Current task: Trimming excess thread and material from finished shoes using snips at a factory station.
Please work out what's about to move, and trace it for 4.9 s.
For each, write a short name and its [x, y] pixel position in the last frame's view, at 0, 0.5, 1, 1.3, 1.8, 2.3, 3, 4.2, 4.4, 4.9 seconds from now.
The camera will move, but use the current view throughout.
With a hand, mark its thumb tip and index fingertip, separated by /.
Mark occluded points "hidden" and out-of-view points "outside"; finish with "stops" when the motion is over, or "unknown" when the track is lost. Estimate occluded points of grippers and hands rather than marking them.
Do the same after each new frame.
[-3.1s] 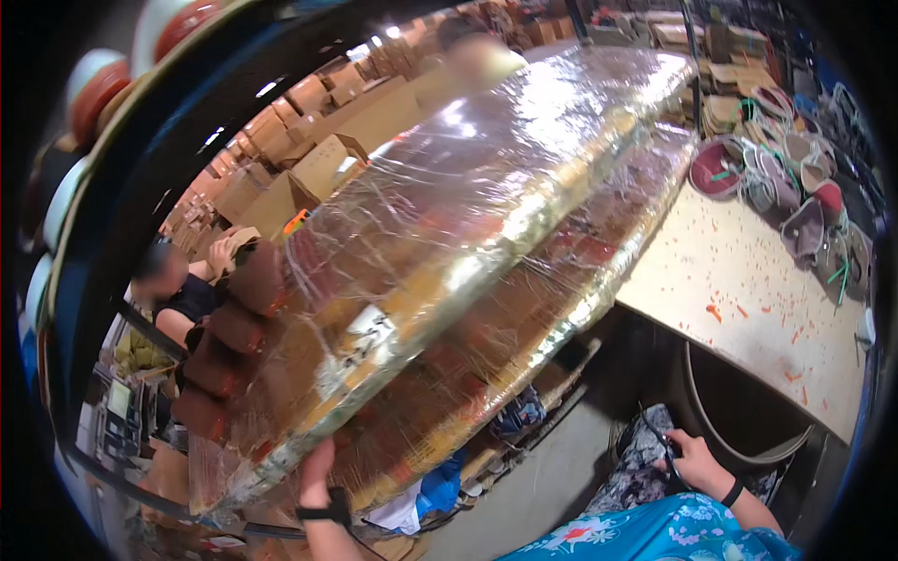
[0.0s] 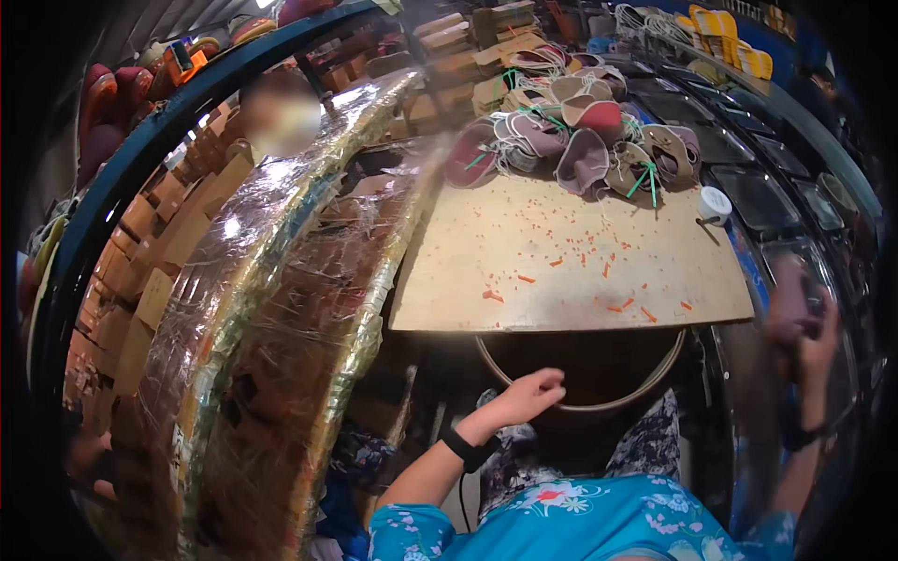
black-handled scissors: [811, 325] [515, 413] [609, 384] [587, 402] [584, 398] [594, 405] [595, 405] [589, 418] [590, 423] [577, 423]
pair of mauve shoes: [790, 297] [537, 352] [537, 352] [508, 390] [537, 411] [534, 405] [516, 397] [519, 371] stops
left hand: [558, 395]/[557, 380] [501, 367]/[491, 355] [524, 368]/[514, 370] [484, 402]/[493, 395] [512, 410]/[526, 410] [507, 405]/[523, 405] [489, 391]/[507, 393] [490, 366]/[515, 356] [489, 354]/[513, 342] [513, 369]/[540, 365]
right hand: [813, 327]/[827, 291] [537, 425]/[526, 389] [597, 399]/[594, 384] [579, 418]/[583, 393] [572, 411]/[582, 388] [582, 430]/[593, 398] [587, 430]/[594, 401] [592, 442]/[597, 412] [591, 445]/[596, 416] [581, 445]/[581, 412]

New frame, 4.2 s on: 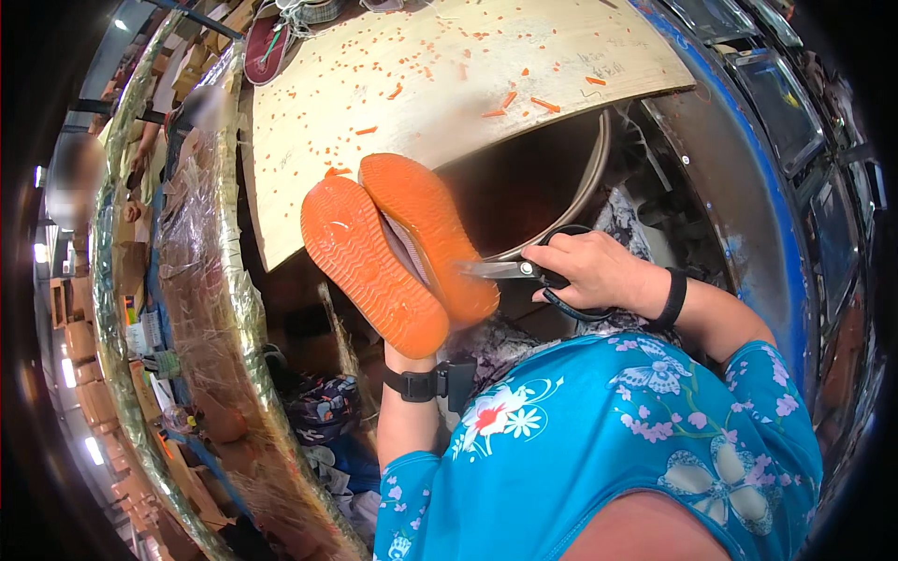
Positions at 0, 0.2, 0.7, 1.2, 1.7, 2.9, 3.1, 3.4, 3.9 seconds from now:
black-handled scissors: [525, 269] [531, 272] [512, 281] [576, 231] [573, 164] [552, 129] [555, 135] [565, 149] [563, 141]
pair of mauve shoes: [397, 252] [406, 255] [424, 251] [419, 197] [422, 212] [390, 232] [293, 205] [183, 148] [182, 145]
left hand: [368, 256]/[395, 227] [359, 243]/[385, 210] [398, 246]/[432, 223] [400, 224]/[392, 231] [442, 297]/[403, 262] [402, 319]/[375, 313] [307, 259]/[283, 264] [190, 154]/[177, 155] [390, 126]/[390, 111]
right hand: [543, 299]/[532, 258] [544, 301]/[535, 261] [529, 308]/[511, 265] [573, 260]/[570, 223] [590, 194]/[583, 146] [565, 158]/[563, 123] [572, 161]/[574, 127] [578, 173]/[576, 138] [577, 166]/[576, 134]

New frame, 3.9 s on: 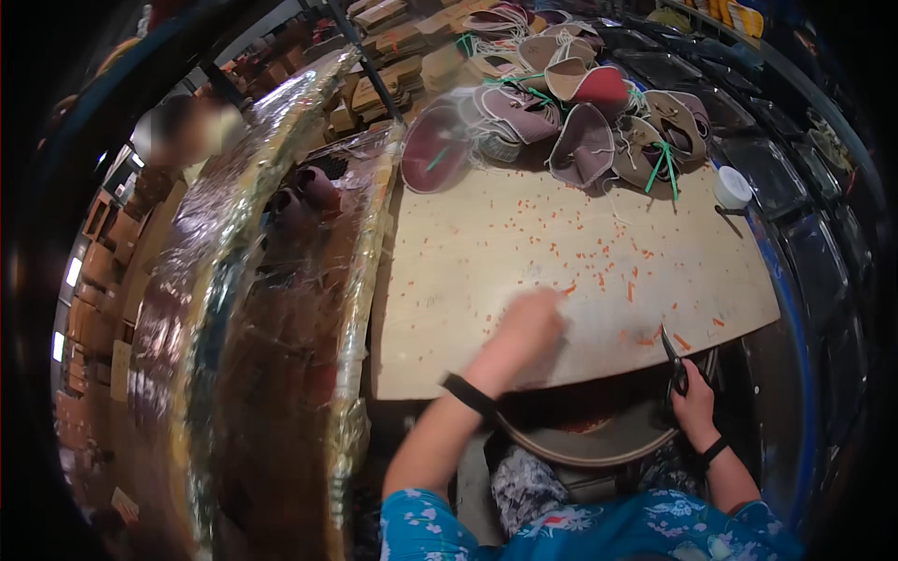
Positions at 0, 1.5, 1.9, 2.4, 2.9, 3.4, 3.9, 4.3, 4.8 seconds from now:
black-handled scissors: [675, 365] [667, 350] [668, 355] [670, 350] [677, 348] [674, 347] [678, 325] [693, 339] [714, 344]
pair of reddish-brown shoes: [253, 502] [253, 502] [253, 502] [253, 502] [246, 491] [259, 497] [265, 485] [260, 513] outside
left hand: [558, 325]/[558, 307] [598, 432]/[583, 428] [600, 430]/[584, 427] [601, 427]/[594, 420] [275, 511]/[237, 494] [280, 516]/[253, 507] [272, 494]/[250, 486] [267, 528]/[251, 526] outside
right hand: [679, 388]/[687, 362] [670, 377]/[679, 351] [669, 381]/[677, 353] [671, 377]/[681, 345] [675, 376]/[685, 346] [679, 368]/[686, 339] [676, 342]/[682, 318] [692, 354]/[697, 329] [711, 360]/[714, 336]

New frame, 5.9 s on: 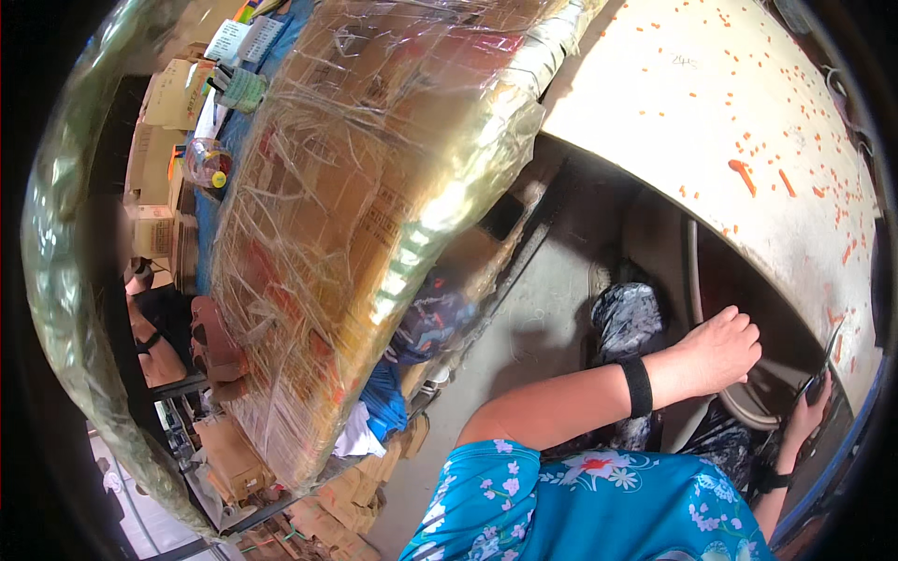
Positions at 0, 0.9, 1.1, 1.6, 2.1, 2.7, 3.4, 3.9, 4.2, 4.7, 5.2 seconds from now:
black-handled scissors: [821, 376] [825, 358] [825, 354] [819, 362] [815, 357] [834, 374] [831, 476] hidden hidden hidden [794, 427]
left hand: [742, 376]/[743, 353] [751, 340]/[740, 326] [747, 336]/[735, 328] [745, 334]/[733, 318] [741, 326]/[729, 310] [724, 287]/[712, 269] [726, 306]/[715, 292] [726, 306]/[714, 294] [725, 300]/[715, 287] [807, 379]/[797, 370] [725, 336]/[725, 305]
right hand: [809, 388]/[827, 370] [815, 373]/[832, 355] [814, 367]/[831, 349] [808, 372]/[826, 356] [805, 367]/[822, 351] [814, 389]/[839, 376] unknown

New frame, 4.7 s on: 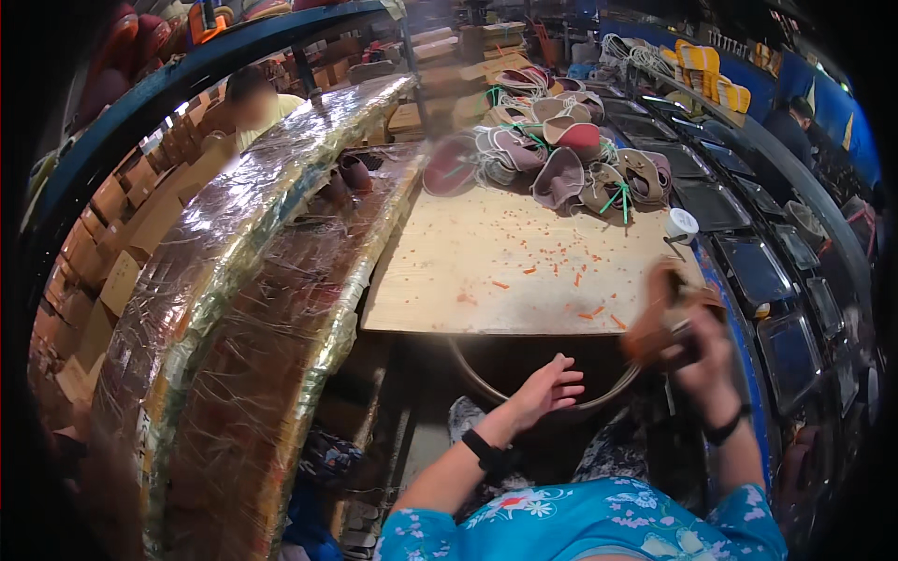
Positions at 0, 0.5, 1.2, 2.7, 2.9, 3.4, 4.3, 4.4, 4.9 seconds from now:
black-handled scissors: [688, 344] [562, 383] [580, 373] [540, 330] [535, 329] [518, 338] [617, 370] [620, 373] [559, 376]
pair of tan shoes: [668, 316] [500, 349] [550, 353] [536, 362] [536, 362] [536, 362] [548, 361] [537, 366] [505, 400]
left hand: [566, 363]/[576, 370] [487, 380]/[489, 370] [557, 370]/[538, 354] [507, 346]/[504, 343] [504, 345]/[502, 347] [496, 343]/[495, 344] [531, 359]/[516, 368] [509, 366]/[506, 366] [483, 417]/[489, 409]
right hand: [672, 343]/[687, 312] [547, 404]/[558, 358] [584, 375]/[584, 348] [559, 334]/[555, 317] [553, 333]/[547, 317] [538, 341]/[538, 337] [607, 377]/[605, 366] [608, 385]/[601, 377] [552, 409]/[562, 371]

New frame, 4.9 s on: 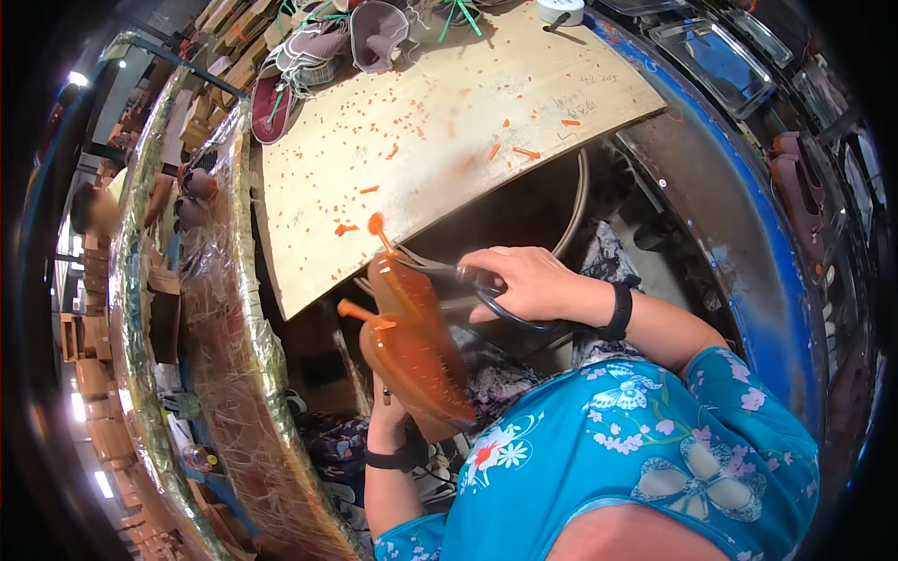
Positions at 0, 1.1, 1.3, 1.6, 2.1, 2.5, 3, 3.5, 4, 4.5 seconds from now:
black-handled scissors: [466, 275] [491, 278] [495, 273] [514, 282] [516, 290] [516, 315] [518, 317] [509, 326] [535, 310] [526, 311]
pair of tan shoes: [415, 344] [445, 333] [446, 328] [443, 325] [444, 330] [379, 320] [394, 316] [415, 310] [385, 301] [389, 302]
left hand: [417, 360]/[420, 346] [447, 355]/[449, 340] [448, 350]/[451, 336] [442, 335]/[446, 323] [438, 334]/[443, 320] [366, 318]/[392, 291] [367, 312]/[390, 282] [390, 309]/[407, 287] [401, 313]/[418, 296] [422, 312]/[438, 301]
right hand: [477, 320]/[468, 264] [493, 307]/[490, 272] [496, 299]/[498, 273] [515, 317]/[507, 274] [523, 322]/[514, 288] [535, 344]/[524, 308] [537, 338]/[529, 309] [533, 335]/[527, 316] [556, 350]/[541, 304] [544, 334]/[536, 307]

